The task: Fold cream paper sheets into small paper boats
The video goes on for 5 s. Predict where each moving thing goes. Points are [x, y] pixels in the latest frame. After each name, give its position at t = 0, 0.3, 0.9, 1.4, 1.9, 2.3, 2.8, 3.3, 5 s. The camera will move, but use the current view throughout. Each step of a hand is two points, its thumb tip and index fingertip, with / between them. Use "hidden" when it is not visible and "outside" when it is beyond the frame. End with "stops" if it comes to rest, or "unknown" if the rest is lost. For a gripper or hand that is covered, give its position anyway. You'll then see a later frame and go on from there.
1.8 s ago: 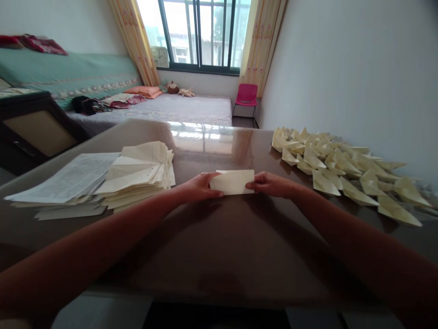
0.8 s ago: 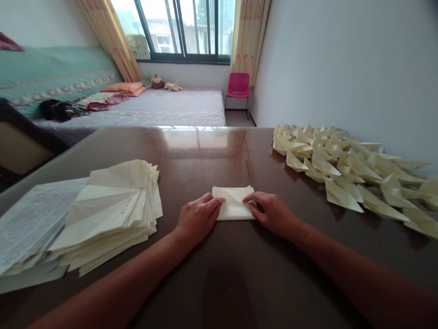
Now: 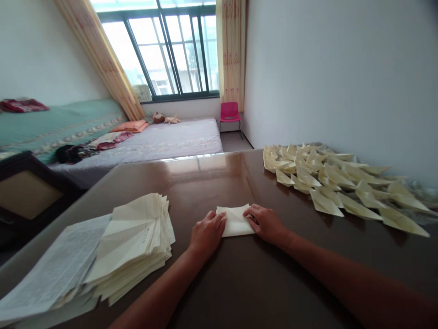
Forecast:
left hand: [224, 220]/[225, 214] [222, 221]/[225, 218] [230, 243]/[242, 228] [236, 242]/[243, 230] [231, 239]/[238, 229] [230, 239]/[237, 229] [229, 239]/[236, 229] [229, 234]/[235, 228] unknown
right hand: [248, 217]/[245, 217] [249, 218]/[244, 217] [248, 218]/[243, 215] [249, 217]/[243, 213] [246, 223]/[239, 223] stops

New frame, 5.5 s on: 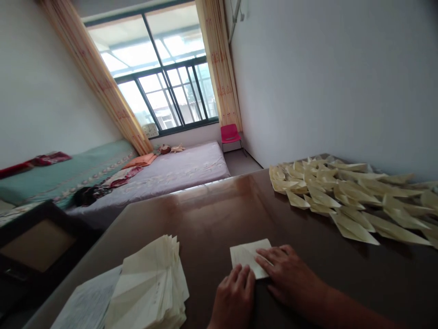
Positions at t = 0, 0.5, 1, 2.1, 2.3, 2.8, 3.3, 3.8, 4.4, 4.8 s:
folded cream paper sheet: [253, 259] [263, 267] [263, 262] [262, 259] stops
left hand: [250, 281]/[254, 272] [257, 281]/[260, 279] [256, 283]/[262, 283] [257, 279]/[260, 272] [258, 281]/[260, 272] [263, 292]/[264, 278] stops
right hand: [267, 281]/[255, 263] [270, 287]/[267, 288] [275, 270]/[272, 274] [268, 254]/[261, 237] [268, 254]/[260, 238] [268, 254]/[260, 239] [269, 253]/[261, 240] [269, 252]/[262, 239] [268, 258]/[258, 242] outside/[269, 271]

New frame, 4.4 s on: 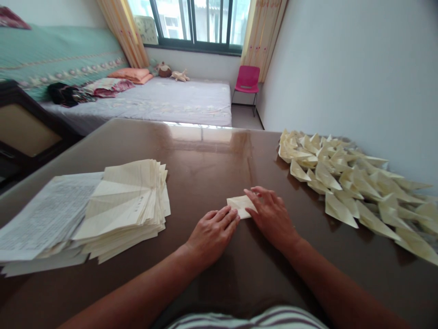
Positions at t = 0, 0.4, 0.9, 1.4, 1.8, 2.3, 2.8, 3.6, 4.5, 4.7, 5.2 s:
folded cream paper sheet: [242, 207] [243, 207] [242, 206] [243, 207] [244, 202] [241, 205] [239, 208] [238, 202] [234, 199] stops
left hand: [234, 229]/[241, 219] [234, 229]/[240, 219] [234, 227]/[236, 218] [231, 221]/[232, 202] [233, 220]/[242, 208] [224, 203]/[230, 196] [233, 223]/[240, 216] [230, 222]/[236, 218] [228, 222]/[235, 215] [231, 224]/[237, 217] [230, 226]/[236, 218]
right hand: [249, 208]/[245, 194] [240, 255]/[245, 217] [251, 230]/[249, 214] [248, 217]/[251, 204] [252, 208]/[260, 183] [255, 201]/[256, 187] [257, 202]/[250, 195] [252, 222]/[245, 218] [245, 208]/[252, 213] stops

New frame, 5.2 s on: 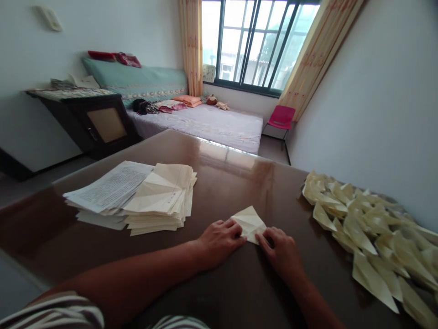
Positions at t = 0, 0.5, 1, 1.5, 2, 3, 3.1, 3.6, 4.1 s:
left hand: [240, 247]/[248, 240] [241, 246]/[248, 240] [232, 239]/[247, 237] [228, 234]/[244, 236] [238, 243]/[246, 239] [232, 227]/[245, 219] [234, 230]/[246, 221] [239, 240]/[246, 237] [247, 252]/[250, 251]
right hand: [258, 235]/[264, 244] [258, 236]/[264, 245] [258, 233]/[262, 239] [258, 230]/[261, 238] [258, 234]/[257, 230] [259, 244]/[252, 239] [263, 244]/[254, 238] [265, 241]/[256, 239] [260, 244]/[259, 243]

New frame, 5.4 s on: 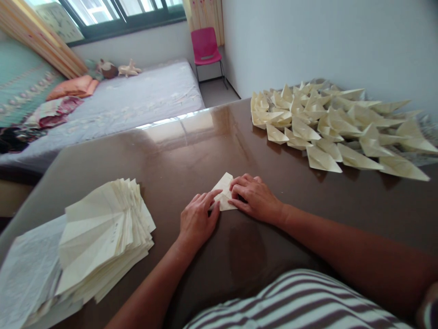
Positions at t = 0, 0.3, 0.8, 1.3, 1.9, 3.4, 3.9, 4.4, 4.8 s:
folded cream paper sheet: [225, 192] [225, 191] [224, 192] [220, 193] [221, 193] [236, 233] [227, 194] [224, 199] [222, 200]
left hand: [219, 203]/[221, 192] [218, 202]/[222, 194] [219, 202]/[223, 194] [227, 224]/[233, 207] [230, 224]/[239, 207] [214, 218]/[227, 206] [210, 214]/[216, 208] [213, 215]/[217, 209] [221, 219]/[218, 206]
right hand: [229, 203]/[236, 201] [233, 210]/[235, 202] [236, 209]/[231, 207] [245, 211]/[230, 208] [239, 198]/[227, 189] [231, 211]/[214, 190] [237, 176]/[231, 172] [233, 195]/[223, 193] [233, 217]/[225, 198]

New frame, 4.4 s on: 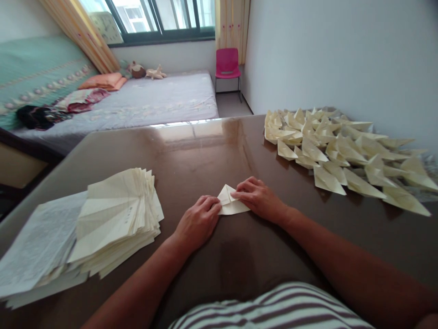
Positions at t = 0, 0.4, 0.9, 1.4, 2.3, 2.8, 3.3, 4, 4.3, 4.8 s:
left hand: [220, 214]/[224, 210] [226, 219]/[225, 207] [217, 216]/[223, 206] [221, 216]/[224, 204] [225, 212]/[228, 203] [224, 209]/[227, 206] [217, 197]/[219, 195] [227, 215]/[233, 205] [226, 215]/[231, 202] [221, 217]/[227, 202]
right hand: [240, 199]/[231, 195] [238, 219]/[232, 200] [244, 214]/[235, 198] [235, 207]/[232, 201] [235, 208]/[228, 203] [237, 206]/[230, 204] [236, 195]/[237, 197] [236, 193]/[238, 194] [238, 194]/[234, 189] [235, 225]/[237, 200]

